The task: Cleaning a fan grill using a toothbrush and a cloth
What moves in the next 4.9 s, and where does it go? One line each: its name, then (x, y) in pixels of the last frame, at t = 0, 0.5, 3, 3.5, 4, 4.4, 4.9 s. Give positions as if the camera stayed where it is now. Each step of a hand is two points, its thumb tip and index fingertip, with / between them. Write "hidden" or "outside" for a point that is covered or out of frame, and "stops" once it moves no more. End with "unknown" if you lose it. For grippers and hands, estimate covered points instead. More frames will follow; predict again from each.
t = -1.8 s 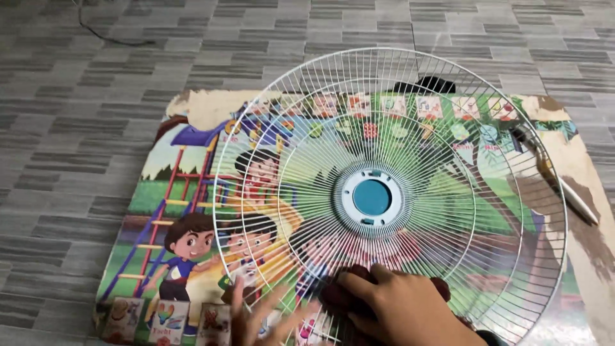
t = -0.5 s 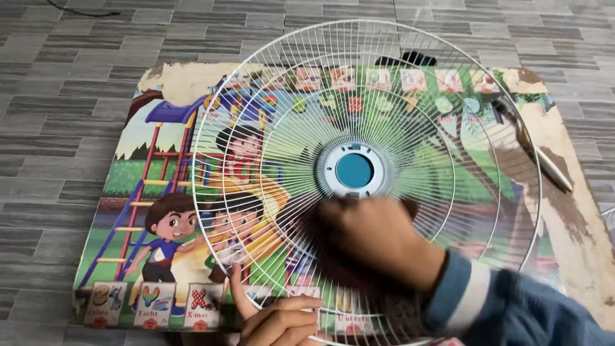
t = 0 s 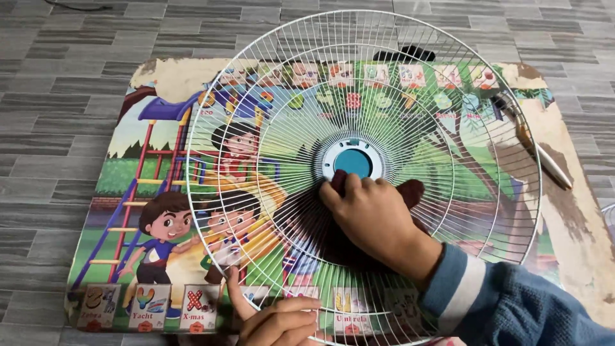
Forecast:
white wire fan grill: (353, 165) (355, 170) hidden hidden (329, 169) stops
dark maroon cloth: (365, 234) (341, 278) (329, 282) (350, 231) (330, 282) (364, 226) (358, 237)
right hand: (342, 199)/(331, 175) (320, 255)/(306, 235) (304, 256)/(308, 249) (327, 196)/(319, 188) (301, 258)/(272, 232) (334, 196)/(321, 167) (325, 210)/(318, 185)

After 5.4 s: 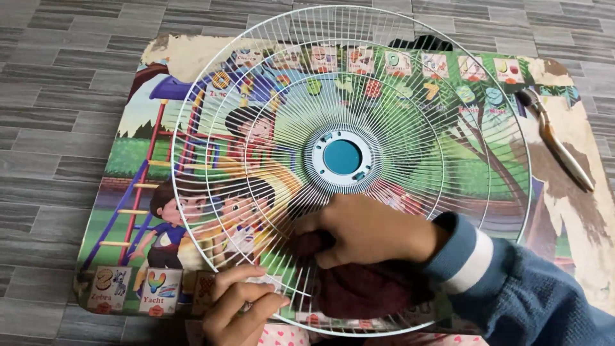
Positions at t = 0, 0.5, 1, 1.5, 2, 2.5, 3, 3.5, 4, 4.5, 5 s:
dark maroon cloth: (356, 276) (361, 220) (342, 263) (359, 217) (347, 240) (359, 214) (351, 220) (335, 258) (350, 218) (330, 255) (368, 232)
left hand: (283, 302)/(287, 303) (307, 307)/(309, 306) (306, 302)/(308, 304) (313, 305)/(313, 306) (319, 309)/(320, 307) (328, 309)/(328, 306) (337, 307)/(339, 310) (335, 309)/(339, 305) (343, 308)/(347, 307) (346, 309)/(351, 299) (237, 281)/(256, 249)
right hand: (327, 263)/(298, 233) (330, 176)/(331, 170) (305, 240)/(285, 208) (334, 170)/(335, 163) (310, 205)/(305, 184) (334, 165)/(338, 158) (309, 184)/(321, 189) (299, 236)/(272, 210) (320, 179)/(321, 169) (295, 231)/(279, 204) (347, 193)/(326, 165)

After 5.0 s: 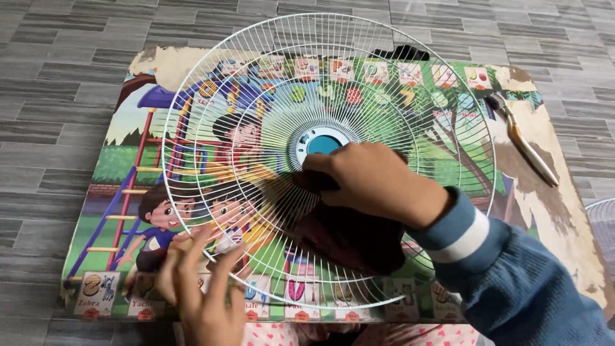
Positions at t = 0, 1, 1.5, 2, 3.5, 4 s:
dark maroon cloth: (352, 229) (342, 238) (328, 222) (327, 255) (361, 221) (347, 234)
left hand: (225, 284)/(243, 250) (299, 297)/(300, 292) (300, 300)/(302, 294) (295, 301)/(297, 296) (246, 286)/(241, 259) (293, 292)/(276, 300)
right hand: (330, 192)/(309, 166) (302, 211)/(298, 198) (296, 178)/(293, 169) (291, 230)/(287, 211) (325, 195)/(304, 157) (307, 216)/(286, 190)

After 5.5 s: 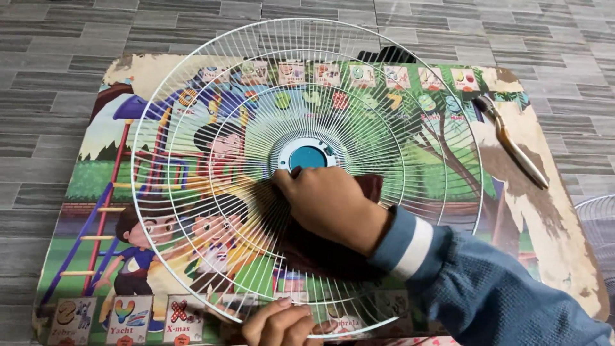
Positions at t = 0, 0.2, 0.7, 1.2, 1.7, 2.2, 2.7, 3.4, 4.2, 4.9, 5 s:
dark maroon cloth: (329, 236) (323, 240) (315, 266) (318, 245) (324, 263) (349, 232) (340, 224) (332, 254) (329, 229) (330, 221) (330, 222)
left hand: (331, 311)/(315, 318) (336, 315)/(318, 319) (325, 318)/(318, 321) (331, 309)/(326, 316) (318, 307)/(322, 304) (245, 284)/(244, 290) (274, 304)/(275, 305) (278, 305)/(279, 307) (285, 306)/(284, 311) stops
right hand: (292, 192)/(291, 178) (287, 201)/(288, 194) (268, 238)/(255, 216) (280, 214)/(275, 194) (290, 248)/(253, 220) (306, 211)/(294, 179) (297, 199)/(292, 185) (284, 238)/(263, 217) (295, 192)/(293, 175) (290, 183)/(293, 176) (293, 180)/(294, 170)

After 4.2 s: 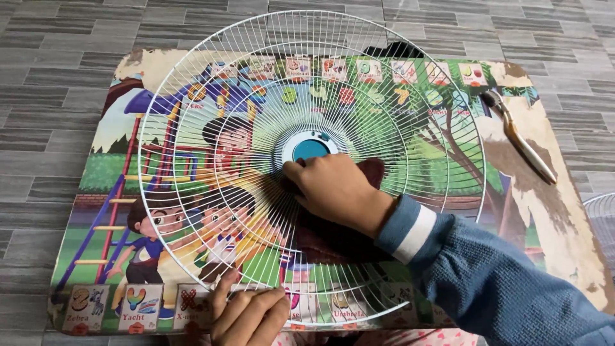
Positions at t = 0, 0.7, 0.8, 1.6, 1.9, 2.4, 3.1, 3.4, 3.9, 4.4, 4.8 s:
dark maroon cloth: (334, 225) (335, 217) (335, 218) (325, 243) (325, 250) (320, 234) (315, 240) (318, 230) (309, 252) (312, 253) (321, 230)
left hand: (290, 300)/(289, 305) (291, 299)/(291, 303) (292, 299)/(292, 304) (291, 297)/(292, 303) (291, 298)/(293, 302) (295, 296)/(298, 302) (305, 298)/(306, 303) (306, 297)/(306, 303) (306, 298)/(305, 298) (304, 298)/(304, 300) (310, 299)/(310, 301)
right hand: (300, 188)/(299, 171) (296, 179)/(299, 172) (299, 176)/(300, 166) (287, 208)/(285, 191) (275, 220)/(275, 205) (284, 197)/(281, 180) (273, 211)/(260, 189) (274, 189)/(279, 179) (254, 223)/(262, 205) (252, 225)/(262, 208) (288, 183)/(286, 173)

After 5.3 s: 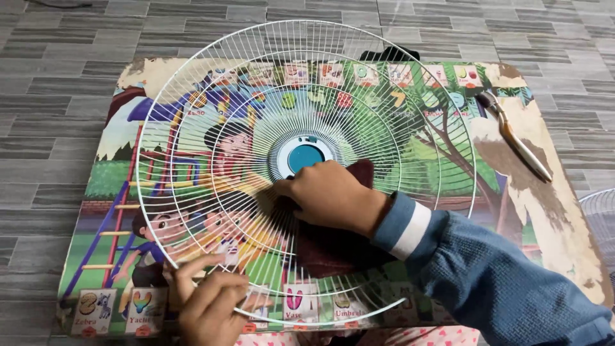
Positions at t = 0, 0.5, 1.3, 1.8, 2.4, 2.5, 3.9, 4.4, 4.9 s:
dark maroon cloth: (332, 235) (333, 233) (330, 236) (325, 245) (321, 250) (323, 248) (334, 208) (328, 215) (311, 241)
left hand: (268, 295)/(249, 294) (278, 299)/(264, 297) (287, 296)/(267, 298) (287, 295)/(268, 297) (285, 294)/(268, 300) (288, 295)/(269, 300) (286, 292)/(269, 299) (284, 291)/(271, 294) (285, 292)/(269, 293)
right hand: (297, 205)/(279, 186) (292, 208)/(287, 190) (290, 201)/(288, 189) (285, 222)/(265, 209) (283, 231)/(264, 222) (279, 231)/(258, 225) (295, 176)/(291, 176) (293, 192)/(289, 184) (267, 225)/(249, 216)

